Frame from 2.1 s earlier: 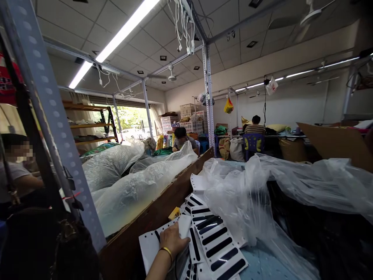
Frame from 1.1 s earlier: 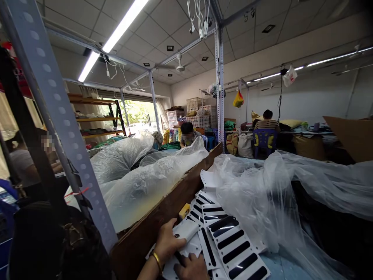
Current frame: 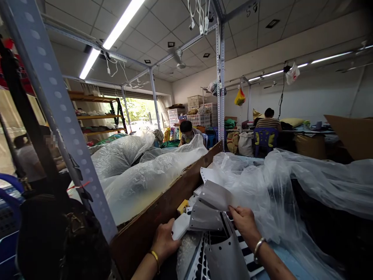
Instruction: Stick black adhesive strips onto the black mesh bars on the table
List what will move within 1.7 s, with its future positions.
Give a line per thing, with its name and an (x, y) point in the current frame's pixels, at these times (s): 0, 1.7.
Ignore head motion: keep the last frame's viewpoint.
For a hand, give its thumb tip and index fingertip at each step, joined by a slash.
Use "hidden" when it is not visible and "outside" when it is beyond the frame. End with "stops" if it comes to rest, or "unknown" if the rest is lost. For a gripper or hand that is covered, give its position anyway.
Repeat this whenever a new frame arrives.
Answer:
white power bank: (181, 226) (196, 209)
white sheet of black adhesive strips: (219, 229) (239, 230)
left hand: (177, 241)/(176, 228) (194, 219)/(191, 212)
right hand: (229, 206)/(228, 219) (234, 225)/(230, 219)

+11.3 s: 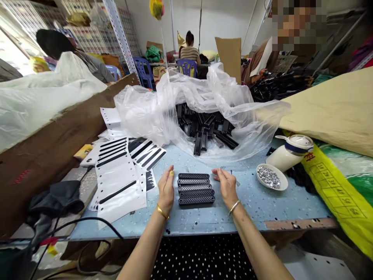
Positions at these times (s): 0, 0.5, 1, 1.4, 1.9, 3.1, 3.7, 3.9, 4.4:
pinch of small silver nuts: hidden hidden hidden hidden hidden hidden (254, 171) (207, 182) (194, 185)
left hand: (171, 173)/(173, 168) (176, 174)/(182, 173) (176, 181)/(174, 172) (179, 180)/(179, 173) (174, 181)/(174, 173) (166, 201)/(163, 186) (176, 180)/(178, 172) (174, 179)/(177, 173) (177, 182)/(178, 173)
right hand: (218, 169)/(212, 173) (211, 168)/(205, 174) (218, 170)/(210, 170) (214, 175)/(208, 175) (224, 175)/(220, 174) (267, 175)/(267, 178) (251, 171)/(249, 172) (209, 180)/(207, 185) (198, 181)/(194, 184)

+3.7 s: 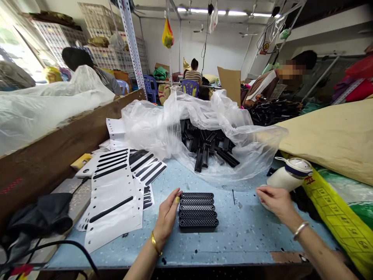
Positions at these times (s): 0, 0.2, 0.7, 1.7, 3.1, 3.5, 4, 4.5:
pinch of small silver nuts: (258, 191) (211, 201) (196, 203) stops
left hand: (178, 197)/(180, 188) (177, 196)/(179, 188) (180, 199)/(181, 189) (187, 196)/(190, 195) (181, 202)/(189, 194) (182, 201)/(189, 194) (182, 201)/(190, 195) (174, 203)/(185, 196)
right hand: (256, 191)/(253, 193) (213, 199)/(211, 204) (200, 199)/(197, 202) (203, 195)/(201, 197) (219, 200)/(210, 199) (217, 196)/(209, 195) (218, 203)/(211, 202) (219, 205)/(209, 197)

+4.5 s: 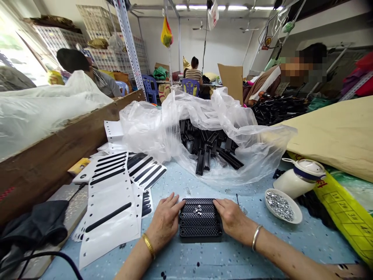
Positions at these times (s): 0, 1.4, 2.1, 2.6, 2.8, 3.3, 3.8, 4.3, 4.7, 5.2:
left hand: (174, 211)/(187, 202) (184, 210)/(189, 209) (173, 222)/(187, 208) (172, 221)/(186, 208) (170, 221)/(185, 208) (167, 224)/(183, 208) (177, 222)/(190, 206) (174, 229)/(189, 213) (177, 231)/(194, 215) (169, 228)/(185, 214)
right hand: (223, 212)/(212, 203) (211, 208)/(210, 209) (220, 215)/(208, 207) (228, 216)/(214, 208) (230, 222)/(215, 209) (227, 221)/(214, 209) (218, 214)/(206, 206) (222, 218)/(209, 211) (218, 223)/(203, 212) (233, 224)/(215, 215)

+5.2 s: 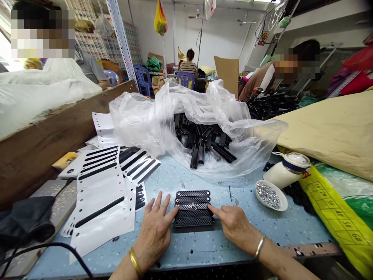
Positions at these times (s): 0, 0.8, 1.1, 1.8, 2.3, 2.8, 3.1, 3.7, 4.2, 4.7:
left hand: (163, 221)/(179, 206) (162, 223)/(178, 209) (163, 223)/(180, 209) (163, 223)/(180, 209) (164, 223)/(180, 208) (162, 225)/(179, 208) (163, 224)/(179, 207) (168, 219)/(179, 209) (190, 210)/(189, 215) (183, 217)/(188, 213)
right hand: (225, 214)/(208, 206) (224, 214)/(208, 206) (222, 212)/(207, 206) (210, 202)/(210, 208) (209, 204)/(211, 210) (208, 203)/(211, 211) (211, 202)/(212, 210) (210, 203)/(209, 205) (202, 207)/(198, 209) (206, 214)/(200, 210)

